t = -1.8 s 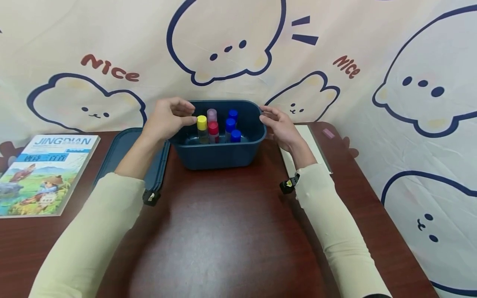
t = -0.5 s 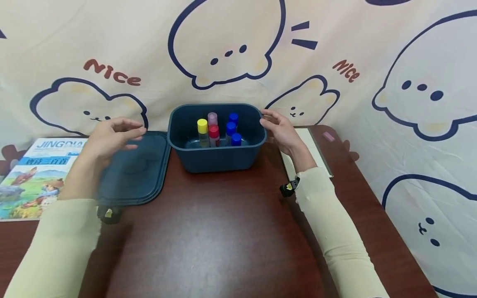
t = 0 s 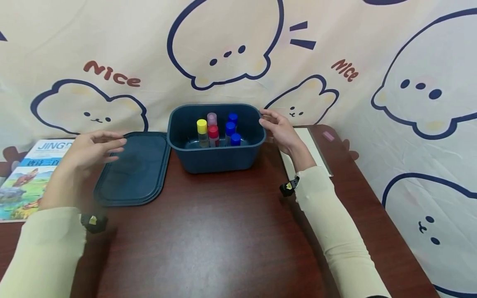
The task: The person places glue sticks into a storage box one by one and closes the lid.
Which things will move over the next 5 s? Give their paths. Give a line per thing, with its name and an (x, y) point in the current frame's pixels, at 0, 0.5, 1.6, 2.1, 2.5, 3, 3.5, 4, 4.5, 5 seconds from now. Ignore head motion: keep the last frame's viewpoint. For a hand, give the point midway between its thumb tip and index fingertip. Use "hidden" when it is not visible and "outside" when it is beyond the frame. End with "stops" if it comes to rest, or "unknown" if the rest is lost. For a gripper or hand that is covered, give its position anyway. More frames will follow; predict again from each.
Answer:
dark blue plastic lid: (134, 167) (134, 167) (134, 167) (135, 168) (134, 168) (131, 163) (128, 150) (117, 138) (111, 114) (124, 98)
left hand: (123, 138) (106, 149) (106, 160) (100, 164) (98, 163) (93, 156) (91, 147) (76, 138) (73, 127) (90, 117)
right hand: (255, 115) (255, 115) (255, 115) (255, 115) (255, 115) (256, 115) (261, 105) (238, 105) (206, 116) (183, 118)

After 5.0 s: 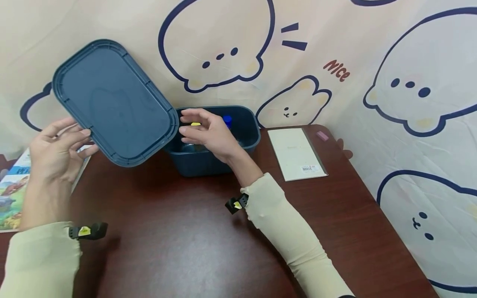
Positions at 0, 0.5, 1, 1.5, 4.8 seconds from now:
dark blue plastic lid: (116, 103) (120, 99) (124, 99) (124, 87) (160, 97)
left hand: (82, 122) (86, 119) (72, 98) (71, 86) unknown
right hand: (176, 122) (174, 118) (179, 116) (183, 104) (227, 103)

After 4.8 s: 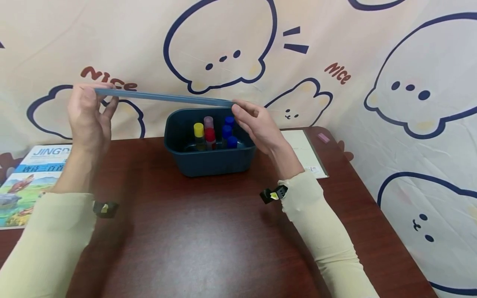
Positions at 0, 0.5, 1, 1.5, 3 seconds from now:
dark blue plastic lid: (164, 98) (182, 103) (202, 111) (210, 117) (213, 127)
right hand: (230, 104) (238, 106) (251, 109) (255, 114) (252, 130)

